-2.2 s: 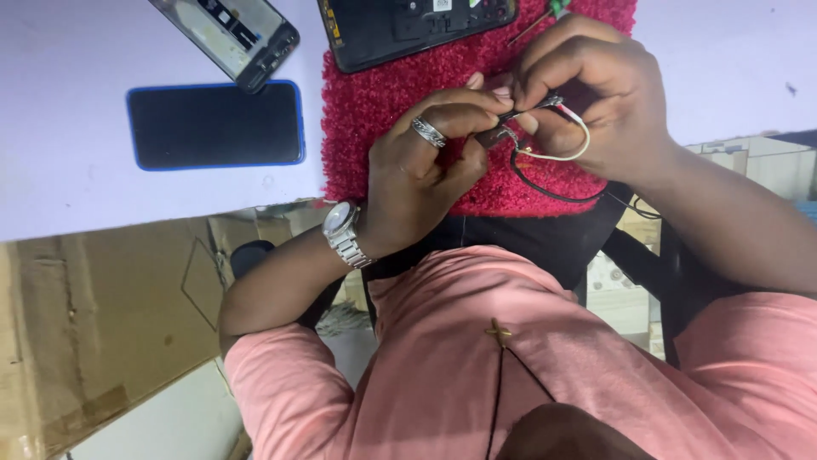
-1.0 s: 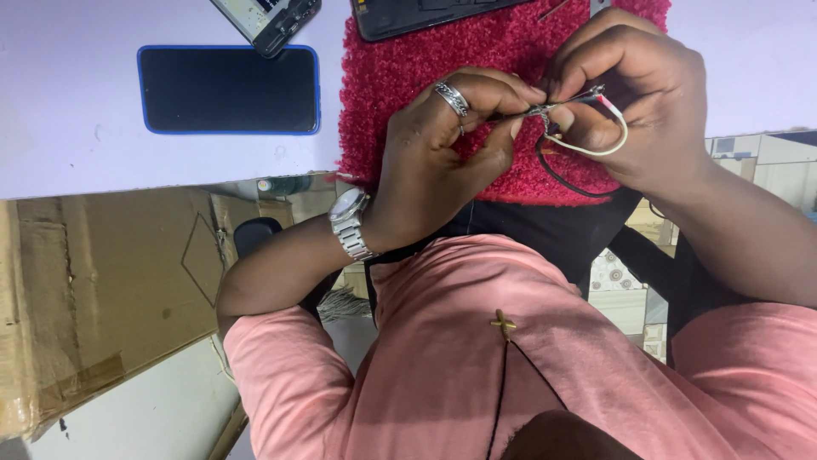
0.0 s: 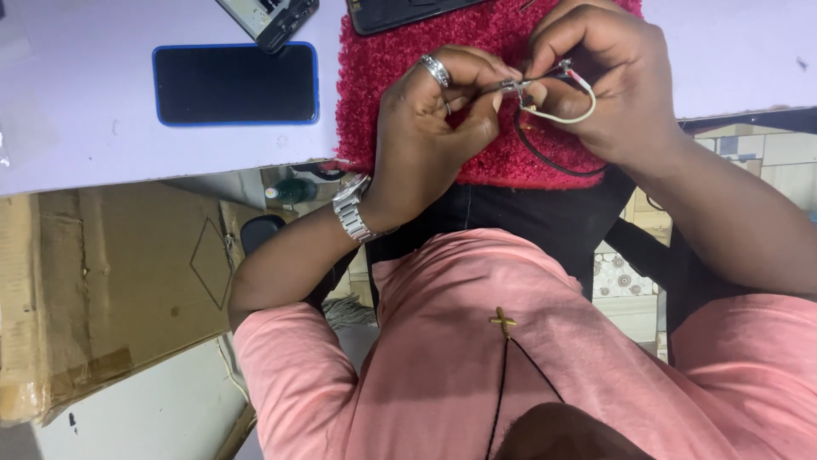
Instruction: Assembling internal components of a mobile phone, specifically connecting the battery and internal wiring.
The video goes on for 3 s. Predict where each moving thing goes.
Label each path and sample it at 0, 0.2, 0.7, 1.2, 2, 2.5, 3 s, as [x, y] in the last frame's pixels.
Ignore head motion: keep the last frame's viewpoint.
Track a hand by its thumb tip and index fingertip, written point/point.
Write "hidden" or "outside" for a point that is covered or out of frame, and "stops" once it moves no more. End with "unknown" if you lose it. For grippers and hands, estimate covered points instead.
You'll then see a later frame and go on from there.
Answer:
alligator clip leads with small phone part: [527, 91] [528, 82] [528, 74] [528, 63] [523, 59] [530, 79] [530, 79]
left hand: [503, 94]/[497, 82] [504, 88]/[497, 79] [505, 86]/[497, 71] [509, 76]/[513, 65] [498, 70]/[479, 83] [497, 64]/[467, 94] [510, 87]/[505, 76]
right hand: [522, 78]/[536, 74] [524, 79]/[535, 71] [512, 67]/[528, 79] [524, 49]/[530, 73] [560, 123]/[563, 128] unknown

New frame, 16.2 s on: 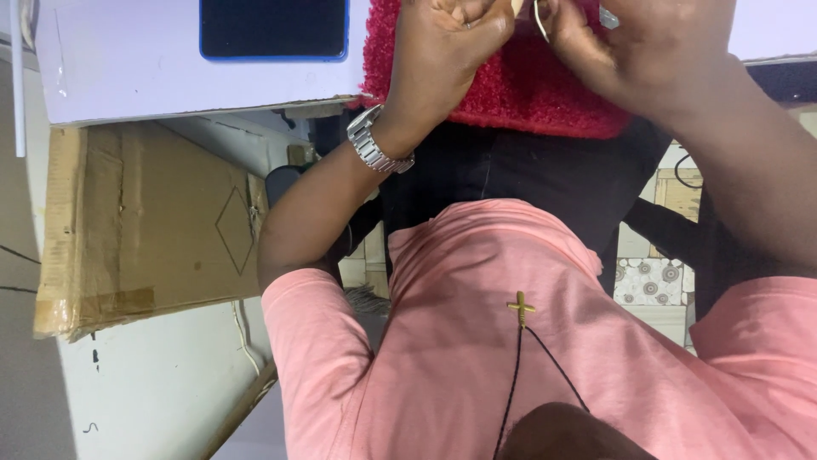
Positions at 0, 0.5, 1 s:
alligator clip leads with small phone part: [534, 13] outside outside
left hand: [511, 5]/[458, 31] outside [540, 20]/outside

